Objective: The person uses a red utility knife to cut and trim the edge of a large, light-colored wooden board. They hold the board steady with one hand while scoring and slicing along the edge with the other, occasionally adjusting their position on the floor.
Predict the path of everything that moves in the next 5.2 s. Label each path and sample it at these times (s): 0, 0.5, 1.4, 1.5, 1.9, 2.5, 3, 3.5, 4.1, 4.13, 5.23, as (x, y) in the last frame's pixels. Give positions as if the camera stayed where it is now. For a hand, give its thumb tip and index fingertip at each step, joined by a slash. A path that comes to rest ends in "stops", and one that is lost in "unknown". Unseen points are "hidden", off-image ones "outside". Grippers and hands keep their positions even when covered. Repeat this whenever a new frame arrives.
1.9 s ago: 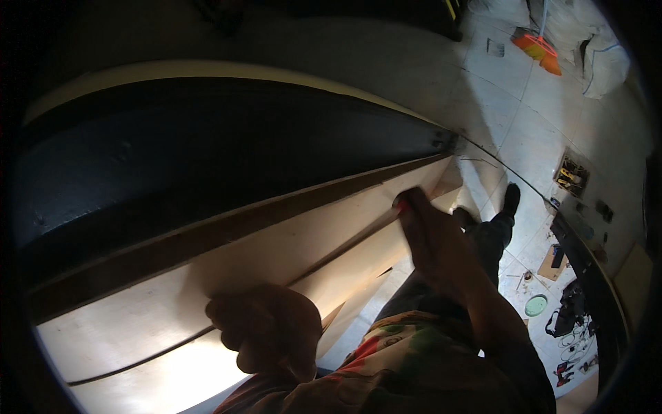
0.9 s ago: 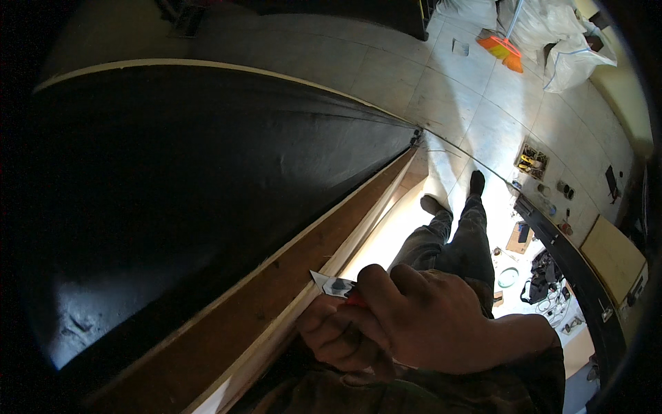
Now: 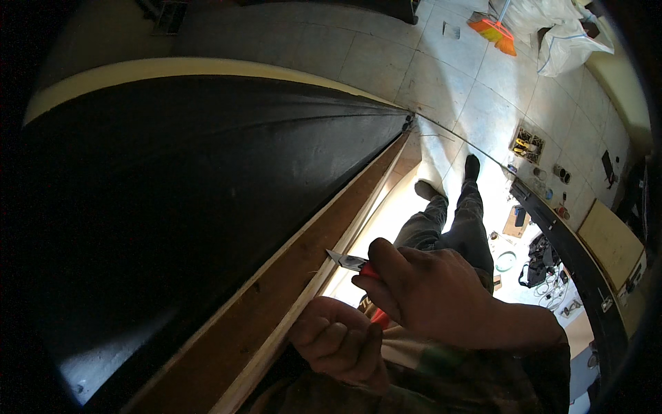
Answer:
red utility knife: (366, 269) (365, 272) (364, 270) (363, 260) (372, 240) (380, 219) (385, 210) (389, 194) (354, 281) (350, 288) (363, 261)
left hand: (388, 371)/(371, 342) (387, 376)/(372, 344) (381, 383)/(373, 337) (378, 384)/(371, 337) (382, 383)/(371, 342) (377, 384)/(367, 360) (374, 381)/(367, 368) (368, 380)/(366, 365) (382, 358)/(369, 345) (380, 359)/(368, 348) (364, 390)/(361, 364)
right hand: (366, 288)/(385, 271) (365, 297)/(387, 274) (365, 287)/(388, 255) (361, 290)/(384, 257) (369, 262)/(392, 249) (381, 241)/(397, 231) (382, 217)/(399, 210) (389, 196)/(402, 192) (352, 290)/(375, 274) (344, 306)/(371, 287) (360, 290)/(388, 272)

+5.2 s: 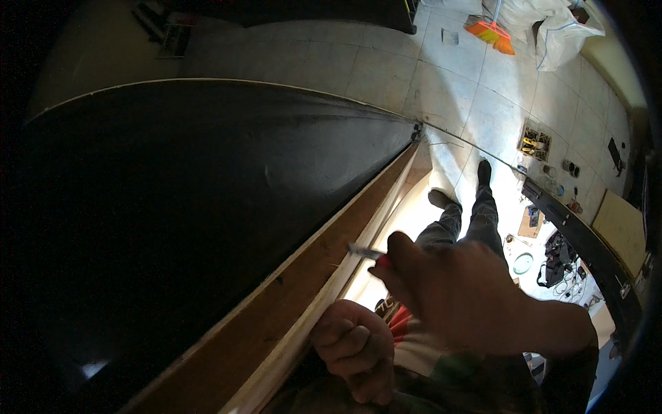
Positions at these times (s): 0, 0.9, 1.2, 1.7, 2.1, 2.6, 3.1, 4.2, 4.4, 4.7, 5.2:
red utility knife: (383, 260) (389, 243) (384, 249) (395, 232) (398, 221) (403, 200) (407, 193) (482, 204) (501, 201) (524, 212) (455, 175)
left hand: (389, 393)/(384, 366) (393, 363)/(381, 360) (392, 375)/(382, 370) (386, 383)/(380, 366) (374, 394)/(363, 366) (380, 382)/(362, 355) (375, 405)/(370, 382) (437, 298)/(388, 265) (425, 331)/(380, 319) (331, 314)/(272, 361) (327, 291)/(280, 358)
right hand: (382, 288)/(408, 270) (393, 259)/(417, 252) (389, 266)/(413, 255) (397, 242)/(416, 234) (402, 225)/(419, 225) (404, 205)/(418, 205) (406, 199)/(417, 195) (490, 218)/(489, 203) (505, 214)/(505, 201) (518, 227)/(522, 218) (452, 184)/(447, 174)

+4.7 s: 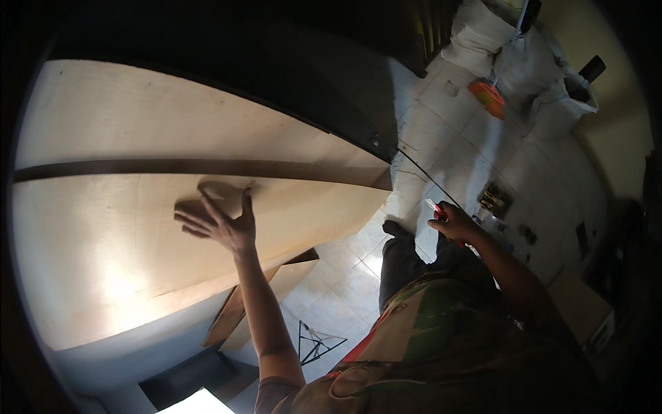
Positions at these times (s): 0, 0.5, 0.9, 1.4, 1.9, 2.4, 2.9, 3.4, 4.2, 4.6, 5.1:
red utility knife: (440, 212) (388, 166) (371, 131) (345, 121) (345, 117) (344, 139) (340, 134) (339, 133) (339, 132) (344, 135) (347, 137)
left hand: (249, 191)/(197, 189) (255, 172)/(204, 185) (256, 164)/(237, 168) (266, 163)/(250, 166) (267, 165)/(248, 168) (310, 134)/(288, 120) (309, 134)/(289, 121) unknown
right hand: (431, 222)/(438, 218) (383, 171)/(382, 164) (356, 140)/(357, 132) (334, 131)/(332, 125) (330, 130)/(332, 126) (343, 145)/(346, 139) (339, 140)/(342, 138) (340, 139)/(342, 136) (340, 139)/(343, 135) (344, 141)/(347, 137) (347, 142)/(351, 138)

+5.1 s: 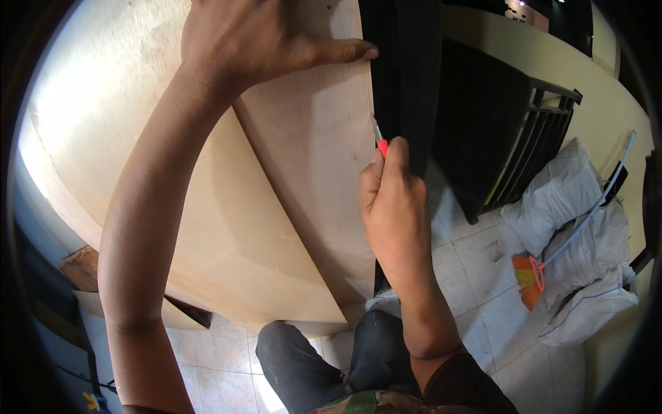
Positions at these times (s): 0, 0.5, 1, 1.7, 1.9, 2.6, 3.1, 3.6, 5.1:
red utility knife: (383, 148) (387, 152) (383, 111) (382, 94) (384, 100) (386, 143) (384, 147) (384, 161) (403, 99)
left hand: (354, 45)/outside (364, 11)/outside outside outside outside outside outside outside (366, 4)/outside
right hand: (375, 158)/(386, 161) (378, 165)/(388, 162) (372, 124)/(380, 127) (373, 107)/(383, 117) (374, 116)/(387, 126) (377, 153)/(390, 154) (377, 158)/(389, 158) (375, 170)/(386, 172) (365, 88)/(368, 89)

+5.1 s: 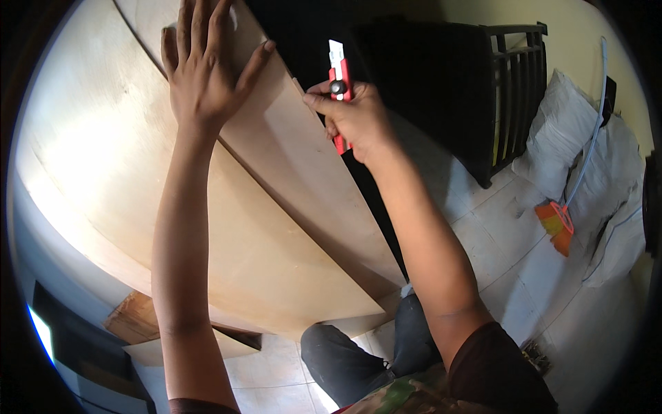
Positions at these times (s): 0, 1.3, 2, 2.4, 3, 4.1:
red utility knife: (339, 95) (389, 192) (318, 152) (319, 149) (321, 153) (325, 158)
left hand: (276, 43)/outside (260, 53)/outside (261, 51)/outside (262, 52)/outside (261, 54)/outside (268, 47)/outside
right hand: (306, 99)/(311, 98) (378, 197)/(383, 184) (316, 158)/(328, 166) (316, 153)/(328, 161) (317, 155)/(329, 160) (314, 161)/(325, 157)

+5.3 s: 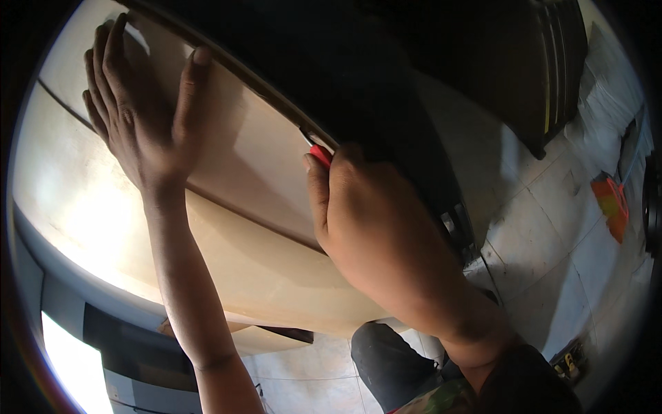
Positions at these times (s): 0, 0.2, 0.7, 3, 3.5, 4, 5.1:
red utility knife: (321, 154) (322, 161) (365, 200) (431, 258) (436, 261) (471, 280) (378, 168)
right hand: (314, 166)/(340, 187) (320, 170)/(343, 184) (358, 209)/(377, 206) (424, 262)/(434, 251) (432, 262)/(438, 260) (468, 284)/(470, 279) (352, 89)/(368, 155)

